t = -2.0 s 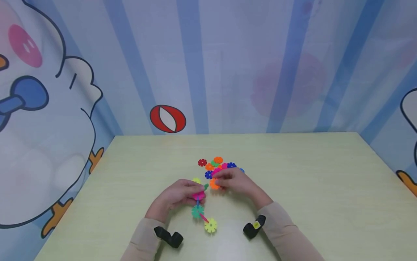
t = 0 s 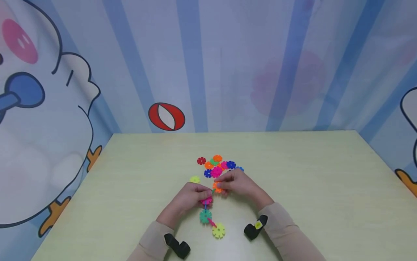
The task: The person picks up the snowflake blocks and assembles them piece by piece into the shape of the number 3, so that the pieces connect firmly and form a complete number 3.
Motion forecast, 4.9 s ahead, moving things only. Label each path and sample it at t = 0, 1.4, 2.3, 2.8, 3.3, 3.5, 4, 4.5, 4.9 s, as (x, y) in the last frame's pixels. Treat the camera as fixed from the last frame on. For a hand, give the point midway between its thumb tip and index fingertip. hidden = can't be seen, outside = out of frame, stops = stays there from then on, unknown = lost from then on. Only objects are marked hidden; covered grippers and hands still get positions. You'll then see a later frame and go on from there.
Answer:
purple snowflake block: hidden (231, 174) (233, 174) (226, 181) (222, 186) stops
right hand: (216, 181) (229, 170) (231, 171) (225, 176) (222, 181) (221, 182) (220, 184) stops

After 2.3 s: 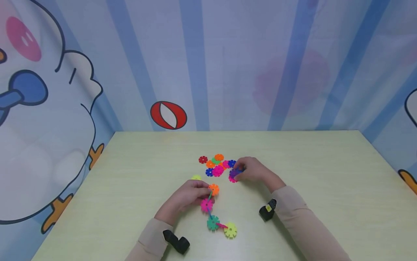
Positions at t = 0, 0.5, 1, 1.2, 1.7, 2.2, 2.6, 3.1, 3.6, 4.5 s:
orange snowflake block: (214, 190) (214, 191) (214, 190) (214, 190) (214, 191) (214, 191) (214, 192) (213, 192) (214, 191) (210, 200)
purple snowflake block: (235, 173) (228, 180) (223, 185) (222, 186) (222, 187) (221, 187) (221, 187) (221, 188) (220, 188) (216, 192)
right hand: (232, 170) (227, 175) (223, 180) (223, 182) (221, 183) (221, 184) (220, 184) (220, 185) (219, 184) (222, 179)

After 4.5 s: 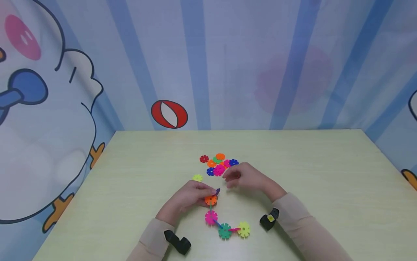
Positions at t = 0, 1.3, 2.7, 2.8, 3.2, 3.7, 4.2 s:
multicolored snowflake block chain: (211, 217) (211, 218) (212, 218) (212, 218) (212, 219) (215, 221) (216, 228)
orange snowflake block: (211, 199) (211, 199) (212, 201) (213, 200) (213, 201) (214, 204) (213, 208)
pink snowflake block: hidden (236, 179) (225, 189) (225, 189) (225, 190) (226, 191) (221, 195)
right hand: (223, 179) (233, 174) (222, 180) (223, 180) (222, 181) (221, 183) (217, 186)

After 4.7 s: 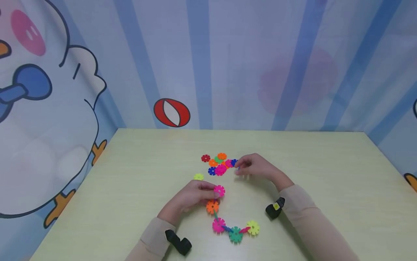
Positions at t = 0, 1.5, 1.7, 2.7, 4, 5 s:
multicolored snowflake block chain: (219, 225) (221, 223) (221, 223) (222, 224) (227, 237) (225, 239)
orange snowflake block: (212, 207) (213, 206) (213, 206) (216, 207) (214, 221) (212, 224)
pink snowflake block: (220, 191) (219, 189) (219, 189) (221, 191) (216, 203) (213, 205)
light blue snowflake block: hidden (236, 179) (233, 181) (229, 186) (223, 195) (218, 197)
left hand: (218, 186) (218, 186) (218, 185) (221, 186) (220, 192) (216, 196)
right hand: (233, 168) (235, 173) (233, 175) (229, 183) (222, 189) (232, 158)

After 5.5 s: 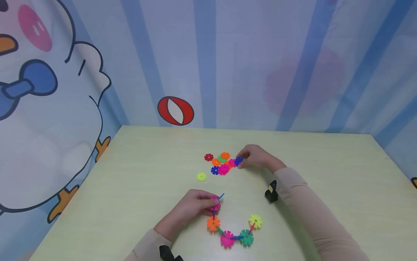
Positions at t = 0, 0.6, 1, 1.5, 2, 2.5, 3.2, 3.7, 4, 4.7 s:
dark blue snowflake block: (238, 161) (238, 165) (233, 181) (229, 189) (227, 192) (226, 193) (226, 194) stops
right hand: (235, 160) (235, 161) (230, 174) (226, 182) (224, 184) (222, 184) (222, 187) stops

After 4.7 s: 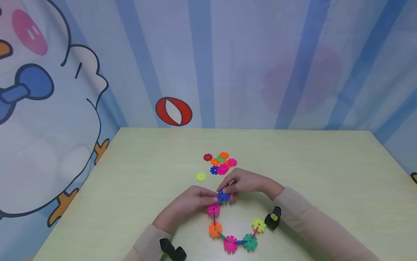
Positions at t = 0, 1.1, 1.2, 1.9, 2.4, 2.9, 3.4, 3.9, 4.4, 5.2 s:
multicolored snowflake block chain: (231, 244) (230, 246) (231, 246) (231, 245) (230, 245) (229, 244) (227, 239) (214, 235) (208, 236) (206, 238)
orange snowflake block: (215, 230) (214, 233) (214, 233) (214, 232) (214, 232) (213, 231) (213, 226) (206, 217) (204, 217) (202, 218)
purple snowflake block: (214, 220) (213, 223) (213, 223) (213, 222) (212, 222) (211, 220) (213, 216) (208, 208) stops
pink snowflake block: (214, 210) (212, 212) (212, 212) (212, 212) (211, 211) (210, 210) (212, 206) (213, 201) (214, 204) hidden
pink snowflake block: (232, 162) (232, 162) (232, 162) (232, 162) (234, 162) (236, 171) (235, 186) (239, 187) (240, 191) (237, 194)
right hand: (219, 188) (229, 162) (229, 163) (230, 160) (231, 161) (234, 168) (235, 183) (239, 183) (240, 186) (236, 191)

